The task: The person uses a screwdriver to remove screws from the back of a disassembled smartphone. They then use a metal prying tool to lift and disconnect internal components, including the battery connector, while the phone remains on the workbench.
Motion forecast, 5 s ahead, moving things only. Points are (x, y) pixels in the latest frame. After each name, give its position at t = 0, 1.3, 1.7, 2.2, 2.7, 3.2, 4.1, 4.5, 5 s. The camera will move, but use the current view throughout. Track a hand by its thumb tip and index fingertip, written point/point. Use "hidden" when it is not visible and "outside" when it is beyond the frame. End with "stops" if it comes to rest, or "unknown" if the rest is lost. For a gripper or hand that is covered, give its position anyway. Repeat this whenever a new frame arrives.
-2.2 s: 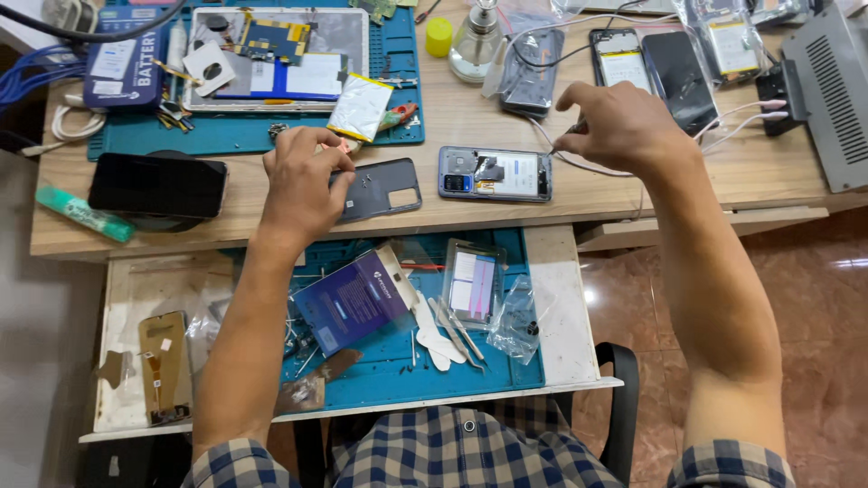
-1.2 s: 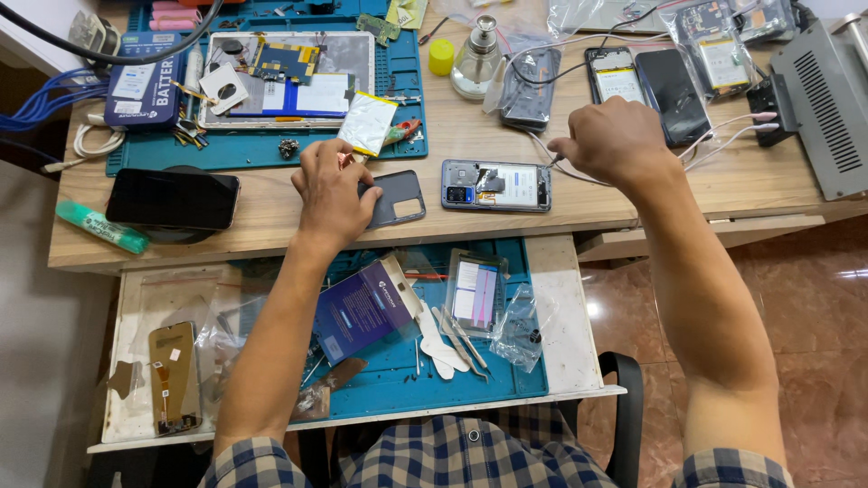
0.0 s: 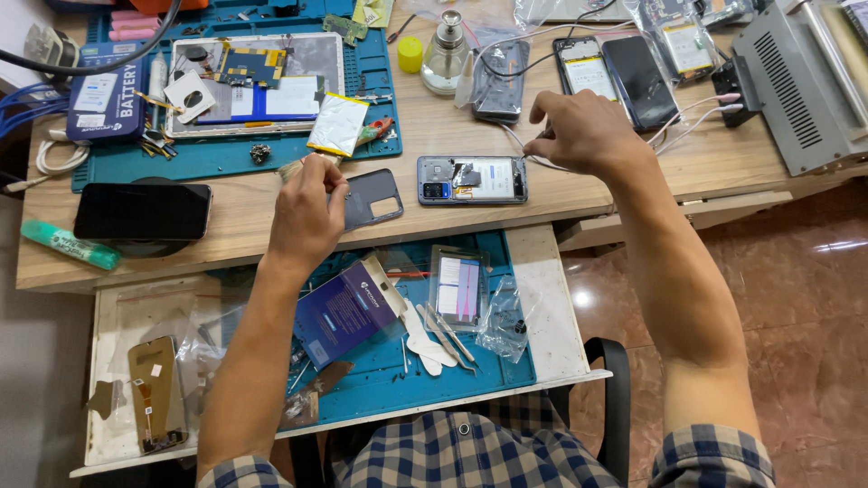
metal precision screwdriver: (545, 133) (485, 183) (480, 183) (484, 176) (484, 164) (482, 163) (463, 157) stops
left hand: (343, 186)/(335, 183) (418, 175)/(401, 164) (419, 179)/(399, 164) (358, 157)/(396, 150) (444, 217)/(436, 180) stops
right hand: (529, 151)/(538, 121) (484, 186)/(490, 174) (481, 185)/(486, 173) (491, 179)/(497, 166) (479, 169)/(476, 159) (479, 170)/(476, 161) (462, 160)/(464, 157) (461, 162)/(461, 160) (452, 160)/(472, 162)

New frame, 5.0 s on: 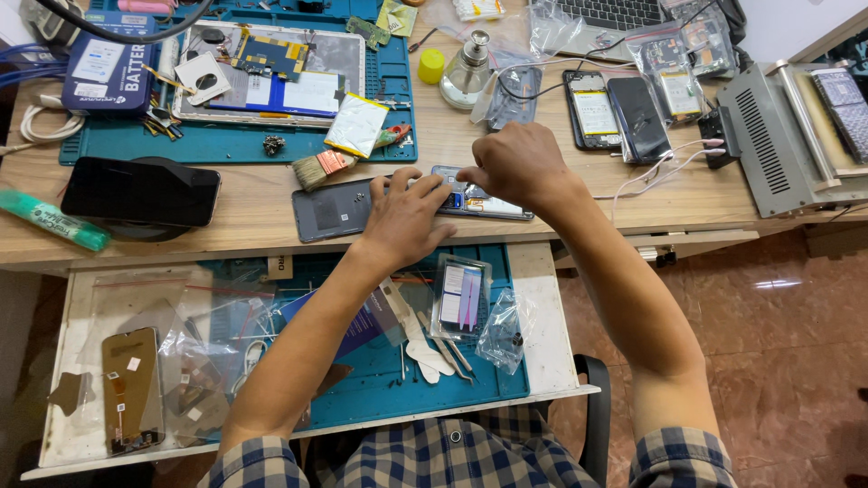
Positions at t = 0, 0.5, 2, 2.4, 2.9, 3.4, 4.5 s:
metal precision screwdriver: (478, 172) (481, 170) (473, 181) (475, 182) (492, 175) (503, 194) (483, 179)
left hand: (453, 228)/(449, 189) (340, 196)/(336, 195) (346, 178)/(342, 180) (374, 182)/(375, 180) (428, 177)/(410, 166) (427, 178)/(410, 165) (426, 239)/(413, 210)
right hand: (470, 172)/(489, 175) (472, 181)/(476, 157) (473, 172)/(494, 172) (476, 177)/(490, 169) (493, 179)/(491, 168) (496, 197)/(496, 182) (478, 183)/(473, 173)

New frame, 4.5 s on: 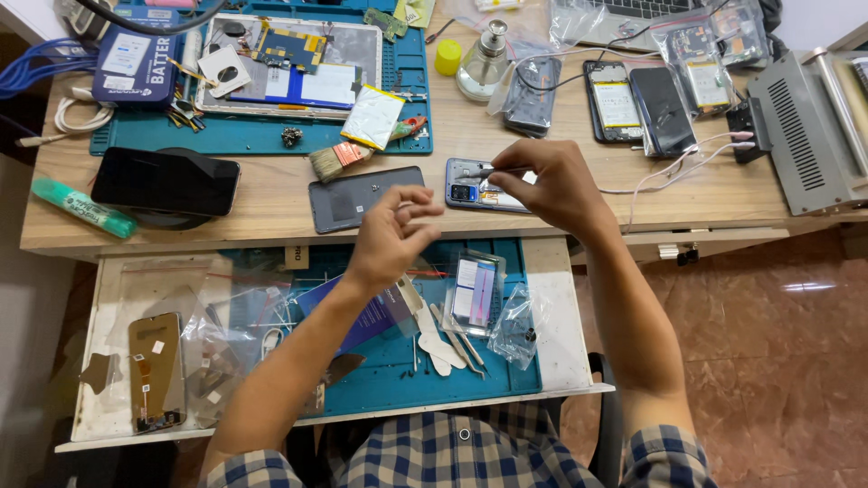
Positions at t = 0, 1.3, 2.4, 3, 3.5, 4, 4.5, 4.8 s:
metal precision screwdriver: (499, 171) hidden hidden (460, 168) (474, 169) (492, 170) stops
left hand: (441, 231)/(428, 202) (373, 187)/(371, 186) (375, 182)/(371, 181) (370, 171)/(370, 170) (408, 188)/(405, 179) (428, 170)/(410, 149) stops
right hand: (494, 175)/(489, 164) (452, 161)/(474, 158) (453, 169)/(471, 160) (460, 169)/(470, 161) (459, 169)/(472, 161) (489, 171)/(483, 156) (492, 175)/(489, 160) (491, 180)/(489, 165)

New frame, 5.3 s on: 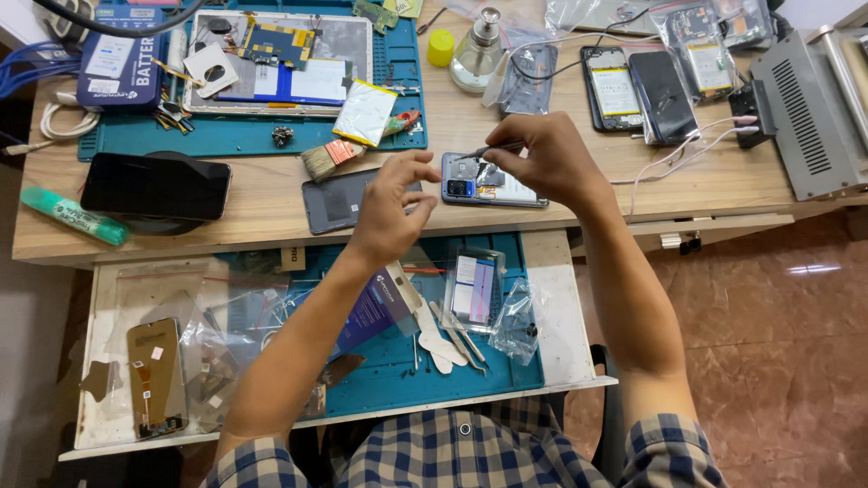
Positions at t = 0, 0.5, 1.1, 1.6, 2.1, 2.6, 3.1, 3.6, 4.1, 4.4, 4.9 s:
metal precision screwdriver: (491, 149) (478, 144) (474, 145) (479, 149) (481, 152) (483, 154) (485, 168) (486, 170) (486, 172) (486, 172) (460, 151)
left hand: (436, 201)/(439, 180) (460, 232)/(450, 192) (445, 196)/(437, 174) (452, 207)/(445, 181) (453, 207)/(443, 181) (457, 209)/(449, 182) (464, 218)/(453, 183) stops
right hand: (490, 152)/(485, 142) (476, 146)/(473, 140) (476, 149)/(469, 143) (480, 156)/(473, 150) (482, 160)/(475, 151) (482, 160)/(477, 153) (485, 171)/(480, 165) (486, 174)/(482, 168) (486, 175)/(483, 170) (487, 176)/(482, 169) (465, 151)/(472, 152)

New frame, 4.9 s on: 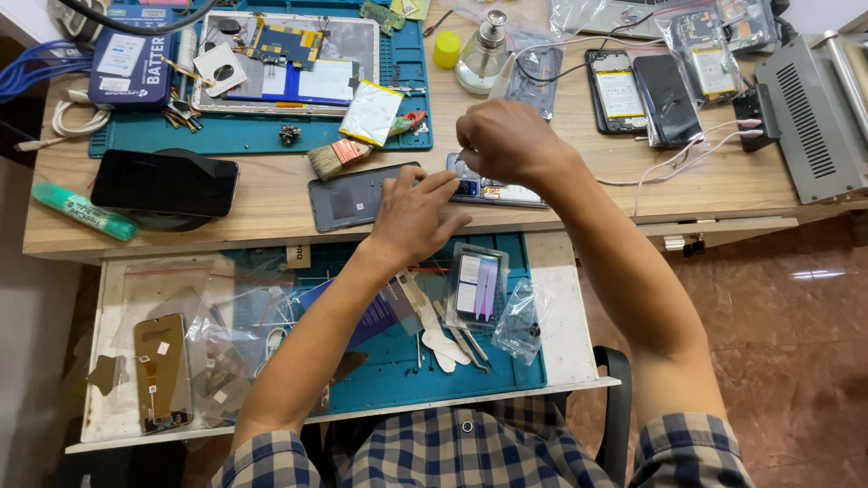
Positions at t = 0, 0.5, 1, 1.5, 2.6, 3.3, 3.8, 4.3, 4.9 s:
metal precision screwdriver: (465, 152) (456, 152) (463, 154) (463, 151) (521, 168) (523, 181) (525, 177) (514, 183) (508, 184)
left hand: (467, 217)/(457, 185) (356, 178)/(356, 179) (371, 184)/(369, 182) (355, 171)/(358, 178) (447, 161)/(439, 133) (460, 175)/(444, 142) (454, 182)/(439, 148) (448, 214)/(468, 188) (447, 214)/(467, 187)
right hand: (470, 152)/(477, 153) (442, 138)/(483, 142) (463, 146)/(493, 142) (471, 147)/(458, 126) (517, 175)/(525, 160) (517, 187)/(522, 175) (521, 184)/(526, 168) (513, 188)/(510, 179) (507, 188)/(506, 181)

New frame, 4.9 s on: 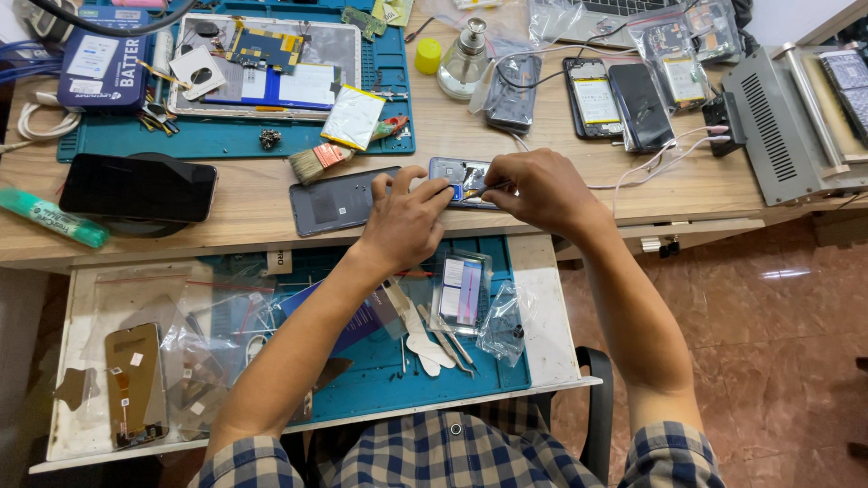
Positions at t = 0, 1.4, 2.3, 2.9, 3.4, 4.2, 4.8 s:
metal precision screwdriver: (491, 188) (473, 187) (471, 180) (474, 188) (476, 179) (496, 186) (491, 192)
left hand: (431, 218)/(451, 192) (431, 220)/(452, 192) (354, 191)/(352, 187) (359, 169)/(355, 179) (353, 163)/(341, 156) (428, 173)/(412, 162) (428, 184)/(410, 168)
right hand: (490, 192)/(489, 186) (474, 191)/(470, 178) (474, 198)/(467, 167) (474, 181)/(494, 181) (477, 195)/(481, 173) (492, 189)/(489, 177) (484, 197)/(484, 185)

